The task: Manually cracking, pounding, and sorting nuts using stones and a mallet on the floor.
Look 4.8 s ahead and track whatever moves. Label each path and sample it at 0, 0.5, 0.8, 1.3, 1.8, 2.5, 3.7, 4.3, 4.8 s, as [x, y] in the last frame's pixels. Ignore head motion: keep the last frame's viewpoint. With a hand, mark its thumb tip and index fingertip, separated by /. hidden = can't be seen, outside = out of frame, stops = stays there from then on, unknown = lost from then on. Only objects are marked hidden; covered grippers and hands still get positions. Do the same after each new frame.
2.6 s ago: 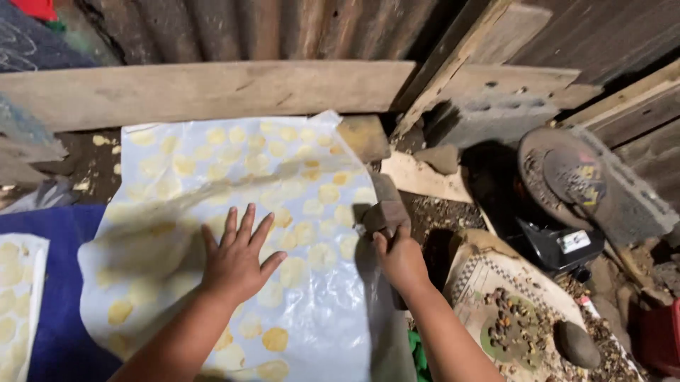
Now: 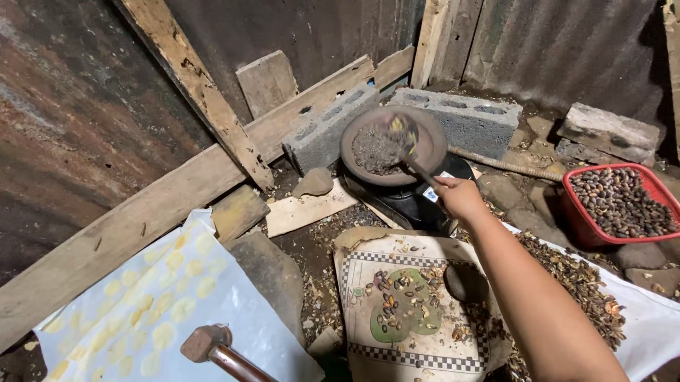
perforated metal skimmer: [404, 146] [394, 153] [418, 139] [404, 153] stops
round pounding stone: [465, 282] [465, 282] [465, 282] [465, 282] [466, 275] [425, 278] [424, 268] [422, 259] [415, 281]
right hand: [434, 189]/[429, 184] [435, 204]/[429, 186] [451, 187]/[446, 171] [420, 274]/[397, 259] [454, 302]/[448, 287] [428, 286]/[429, 261] [421, 272]/[427, 254] [419, 265]/[425, 248] [416, 292]/[406, 272]

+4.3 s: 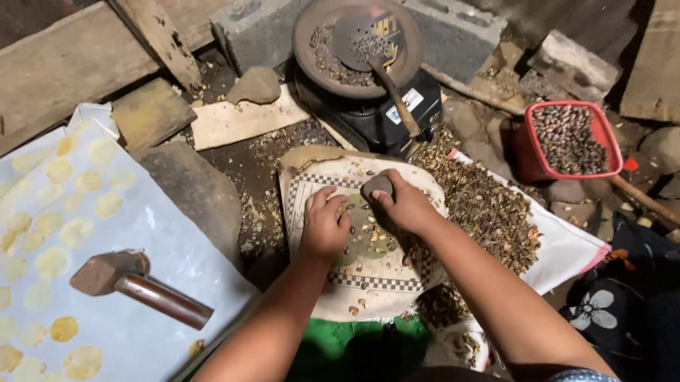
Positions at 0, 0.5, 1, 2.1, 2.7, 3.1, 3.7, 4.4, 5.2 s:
round pounding stone: [378, 190] [368, 213] [370, 199] [371, 194] [354, 194] [358, 174] [356, 190] [378, 178] [356, 235]
left hand: [346, 214]/[345, 199] [350, 215]/[351, 206] [342, 219]/[340, 205] [359, 237]/[330, 198] [356, 234]/[330, 199] [355, 234]/[330, 200] [350, 235]/[331, 206] [357, 201]/[348, 193] [362, 263]/[321, 216]
right hand: [375, 196]/[383, 178] [369, 226]/[361, 204] [373, 214]/[372, 188] [369, 202]/[377, 181] [356, 205]/[355, 180] [357, 183]/[359, 160] [355, 199]/[358, 176] [376, 186]/[387, 163] [360, 244]/[358, 215]

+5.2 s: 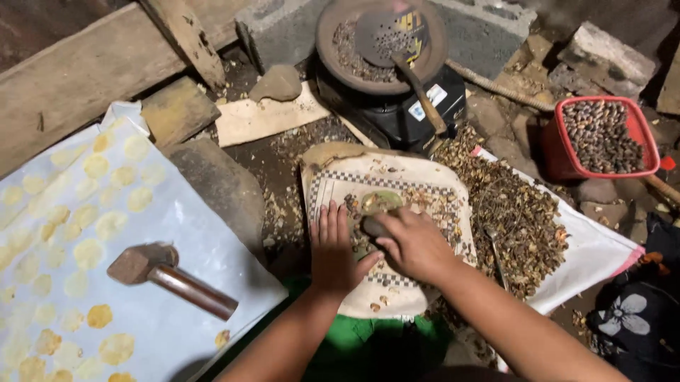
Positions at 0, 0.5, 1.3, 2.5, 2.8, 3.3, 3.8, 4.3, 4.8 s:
round pounding stone: [377, 226] [373, 215] [434, 212] [435, 194] [449, 197] stops
left hand: [381, 255]/[341, 207] [383, 261]/[343, 208] [413, 213]/[402, 204] [392, 253]/[367, 211] [389, 251]/[366, 211] [391, 251]/[368, 214] [392, 250]/[374, 215] [384, 223]/[392, 211] [377, 207]/[386, 205]
right hand: [380, 236]/[378, 207] [373, 233]/[371, 204] [436, 220]/[448, 197] [432, 210]/[435, 187] [417, 221]/[408, 208] [379, 198]/[372, 193] [416, 209]/[420, 205] [414, 220]/[413, 216] [414, 223]/[416, 220]

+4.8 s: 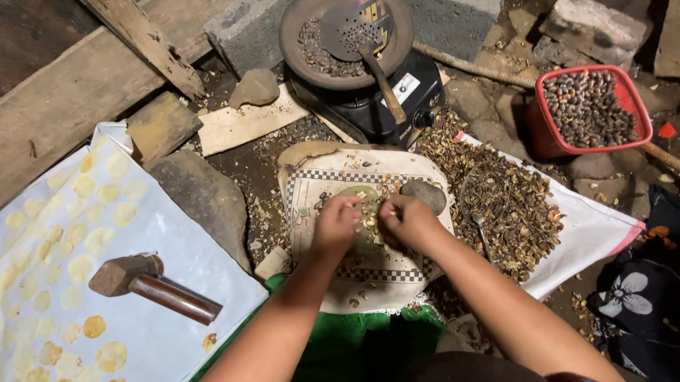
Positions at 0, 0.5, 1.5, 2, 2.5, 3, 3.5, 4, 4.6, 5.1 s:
metal-headed mallet: [144, 285] [144, 285] [144, 285] [144, 285] [135, 270] [131, 143] [138, 172] [129, 186] [126, 182] [83, 180]
handful of pale shelled kernels: [358, 215] [322, 234] [277, 228] [254, 225] hidden hidden hidden hidden hidden hidden
left hand: [348, 205]/[358, 202] [315, 221]/[319, 224] [338, 254]/[341, 245] [266, 195]/[280, 190] [101, 237]/[110, 231] [128, 204]/[126, 200] [105, 229]/[104, 217] [102, 217]/[96, 207] [97, 243]/[95, 239] [119, 218]/[115, 215]
right hand: [387, 218]/[388, 215] [387, 243]/[388, 243] [364, 226]/[357, 229] [325, 198]/[312, 191] [120, 289]/[138, 263] [124, 174]/[149, 163] [120, 184]/[142, 166] [112, 197]/[132, 174] [116, 192]/[134, 168] [58, 188]/[88, 172]

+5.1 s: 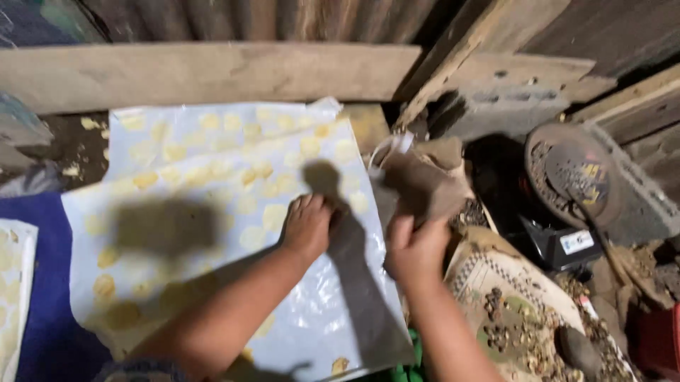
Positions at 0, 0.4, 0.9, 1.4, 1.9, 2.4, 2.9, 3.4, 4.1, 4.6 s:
metal-headed mallet: [420, 207] [369, 208] [415, 207] [373, 218] [359, 223] [347, 237] [355, 229] [342, 233] [333, 231] [323, 235]
left hand: [329, 213]/[327, 209] [306, 246]/[305, 231] [324, 213]/[336, 194] [301, 242]/[301, 234] [290, 248]/[299, 236] [294, 259]/[290, 237] [299, 245]/[309, 237] [270, 260]/[268, 242] [292, 242]/[291, 238] [259, 251]/[245, 228]
right hand: [401, 201]/[411, 197] [357, 211]/[379, 204] [396, 212]/[401, 201] [354, 227]/[379, 214] [352, 225]/[369, 221] [337, 244]/[360, 238] [341, 235]/[358, 230] [337, 232]/[354, 228] [323, 232]/[344, 227] [317, 244]/[338, 233]

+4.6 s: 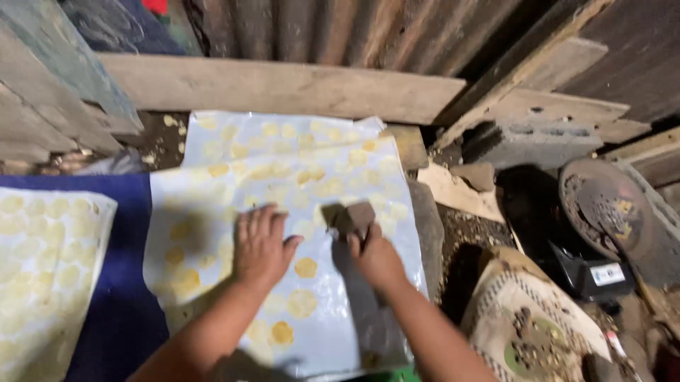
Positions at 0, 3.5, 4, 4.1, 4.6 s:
metal-headed mallet: [357, 230] [385, 289] stops
perforated metal skimmer: [606, 220] [635, 253] outside outside outside
right hand: [352, 238]/[372, 230] [623, 288]/[609, 283] [678, 318]/outside [673, 318]/[666, 294] [679, 310]/outside

